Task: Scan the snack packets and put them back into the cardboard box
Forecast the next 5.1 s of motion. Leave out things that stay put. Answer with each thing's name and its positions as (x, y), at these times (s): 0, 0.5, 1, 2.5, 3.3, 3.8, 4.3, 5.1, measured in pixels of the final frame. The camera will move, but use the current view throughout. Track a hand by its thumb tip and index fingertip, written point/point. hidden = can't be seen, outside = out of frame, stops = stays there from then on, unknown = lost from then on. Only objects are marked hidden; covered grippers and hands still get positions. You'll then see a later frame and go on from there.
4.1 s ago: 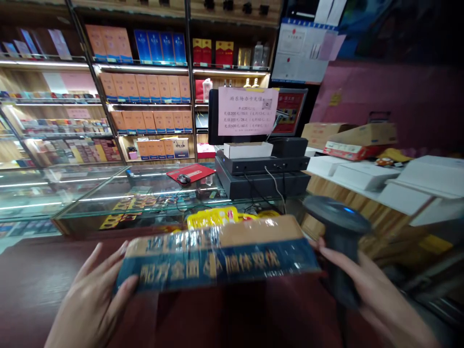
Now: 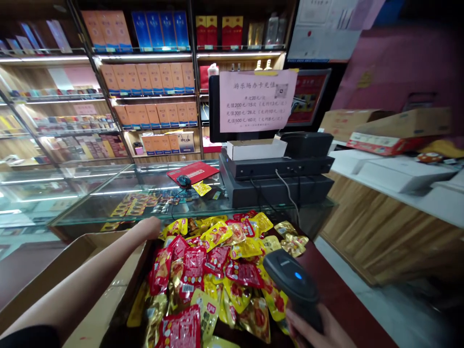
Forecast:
shallow cardboard box: (76, 285) (76, 285) hidden (42, 347) (80, 313) stops
black barcode scanner: hidden hidden (300, 241) outside (249, 281) (239, 232) (224, 244) (227, 246)
heap of red and yellow snack packets: (218, 276) (218, 276) (223, 276) (214, 308) stops
yellow snack packet: (202, 189) (202, 189) (202, 189) (202, 189) (198, 203) (200, 205) (192, 214) (206, 219)

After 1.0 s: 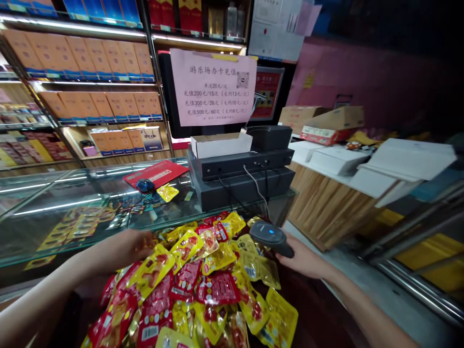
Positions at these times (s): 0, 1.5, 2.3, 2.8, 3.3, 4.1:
black barcode scanner: (270, 238) outside (215, 321) (203, 251) (185, 271) (189, 271)
heap of red and yellow snack packets: (199, 285) outside stops
yellow snack packet: (167, 192) (167, 192) (163, 211) (165, 214) (154, 228) (171, 231)
right hand: (278, 254)/(265, 238) outside outside/(208, 341) (192, 270)/(199, 267) (169, 293)/(183, 300) (173, 286)/(187, 300)

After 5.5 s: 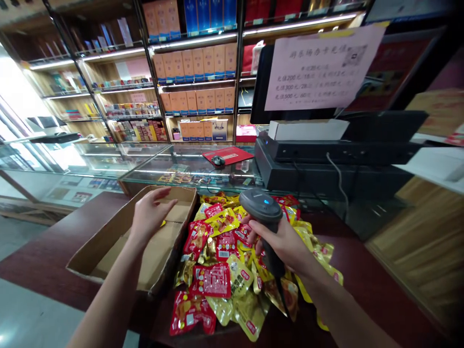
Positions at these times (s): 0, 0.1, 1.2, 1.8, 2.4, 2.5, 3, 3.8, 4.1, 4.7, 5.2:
black barcode scanner: (263, 216) (265, 215) (266, 211) (247, 222) (248, 223) (248, 222) (252, 219) (243, 196) (243, 197) (256, 198) (254, 199)
yellow snack packet: hidden hidden (236, 189) (230, 188) (230, 188) (230, 187) (229, 187) (153, 208) (158, 232) stops
red snack packet: (214, 210) (214, 210) (214, 210) (214, 210) (214, 210) (214, 210) (214, 210) (214, 210) (214, 210) (217, 213) (226, 192)
left hand: (176, 200)/(171, 190) (195, 204)/(191, 194) (235, 193)/(235, 191) (231, 192)/(228, 190) (231, 192)/(228, 189) (231, 192)/(228, 189) (230, 191)/(227, 189) (158, 203)/(152, 198) (196, 201)/(194, 198) (214, 217)/(217, 216) (225, 193)/(216, 193)
right hand: (248, 222)/(247, 223) (250, 221)/(248, 221) (254, 217)/(256, 220) (239, 231)/(244, 238) (239, 232)/(245, 237) (239, 232)/(245, 238) (241, 231)/(248, 233) (232, 206)/(239, 215) (233, 206)/(238, 214) (246, 208)/(248, 215) (244, 207)/(248, 213)

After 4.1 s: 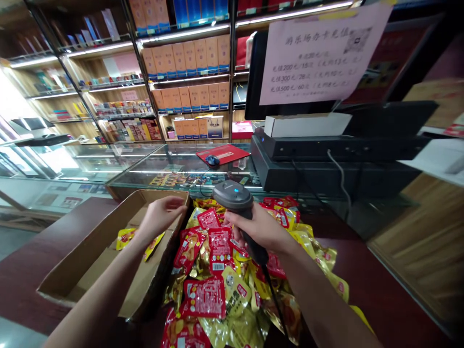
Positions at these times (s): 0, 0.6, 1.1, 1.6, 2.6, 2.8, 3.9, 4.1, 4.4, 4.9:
black barcode scanner: (236, 205) (251, 205) (249, 207) (245, 206) (242, 207) (242, 207) (240, 212) (240, 211) (243, 209) (244, 209)
red snack packet: (209, 219) (209, 221) (218, 197) (217, 195) (219, 197) (218, 197) (156, 231) stops
gold snack packet: hidden hidden (199, 220) (199, 220) (199, 220) (199, 220) (199, 220) (199, 220) (201, 215) (207, 207)
left hand: (186, 208)/(185, 204) (206, 224)/(210, 223) (217, 199)/(208, 198) (218, 198)/(216, 191) (220, 203)/(219, 193) (220, 201)/(218, 194) (165, 204)/(163, 198) (194, 206)/(192, 201) (203, 217)/(201, 206) (207, 217)/(201, 215)
right hand: (225, 216)/(231, 224) (239, 217)/(242, 225) (237, 216)/(242, 223) (232, 214)/(236, 225) (230, 215)/(235, 228) (229, 216)/(235, 227) (225, 221)/(230, 232) (228, 220)/(232, 231) (230, 218)/(236, 230) (231, 218)/(235, 227)

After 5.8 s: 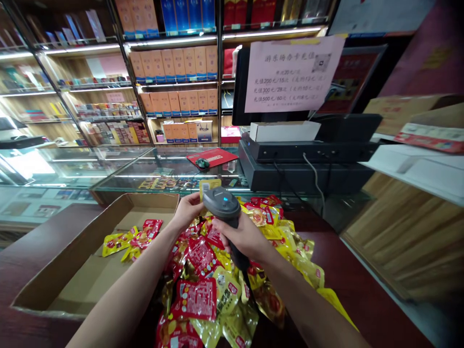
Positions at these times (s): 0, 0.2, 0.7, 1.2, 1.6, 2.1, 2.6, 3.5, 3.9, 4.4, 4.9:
black barcode scanner: (225, 211) (225, 210) (225, 209) (225, 209) (226, 208) (224, 210) (225, 210) (249, 195) (239, 199) (221, 213) (215, 216)
gold snack packet: (210, 189) (211, 191) (212, 191) (212, 192) (210, 190) (156, 193) (146, 239) stops
yellow snack packet: hidden hidden hidden hidden hidden hidden hidden (227, 211) (205, 194) (199, 189) (199, 191)
left hand: (212, 203)/(211, 196) (214, 204)/(213, 197) (213, 205)/(213, 197) (215, 206)/(216, 200) (212, 205)/(212, 195) (157, 200)/(157, 192) (173, 210)/(174, 200) (232, 219)/(232, 217) (204, 197)/(207, 195) (201, 194)/(201, 192) (201, 195)/(200, 192)
right hand: (212, 221)/(218, 231) (214, 218)/(220, 229) (214, 219)/(222, 230) (214, 218)/(223, 232) (215, 217)/(220, 231) (210, 221)/(218, 232) (212, 220)/(221, 232) (236, 203)/(238, 213) (228, 207)/(231, 216) (208, 224)/(216, 230) (205, 228)/(213, 234)

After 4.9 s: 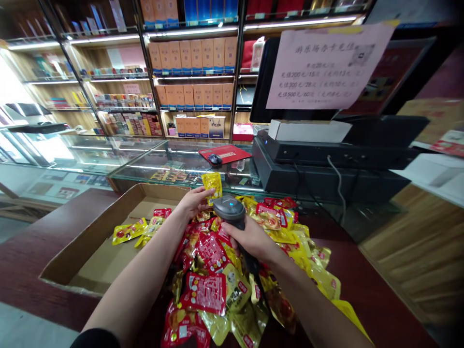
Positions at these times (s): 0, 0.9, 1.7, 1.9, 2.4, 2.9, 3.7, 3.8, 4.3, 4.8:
black barcode scanner: (231, 214) (236, 212) (251, 207) (264, 201) (264, 200) (254, 202) (243, 208) stops
yellow snack packet: (212, 187) (211, 186) (165, 209) (153, 215) stops
red snack packet: (234, 232) (234, 232) (234, 232) (234, 232) (240, 233) (230, 213) (219, 202) (219, 202) (220, 201) (214, 197)
left hand: (216, 191)/(214, 188) (215, 188)/(213, 187) (188, 193)/(187, 188) (220, 200)/(216, 194) (232, 223)/(223, 217) (230, 220)/(223, 203) (229, 209)/(222, 199) (229, 208)/(222, 199) (229, 208)/(223, 199) (222, 200)/(216, 191)
right hand: (220, 225)/(228, 231) (225, 221)/(228, 228) (239, 214)/(239, 222) (251, 209)/(250, 216) (252, 206)/(250, 214) (243, 209)/(242, 217) (232, 215)/(236, 222) stops

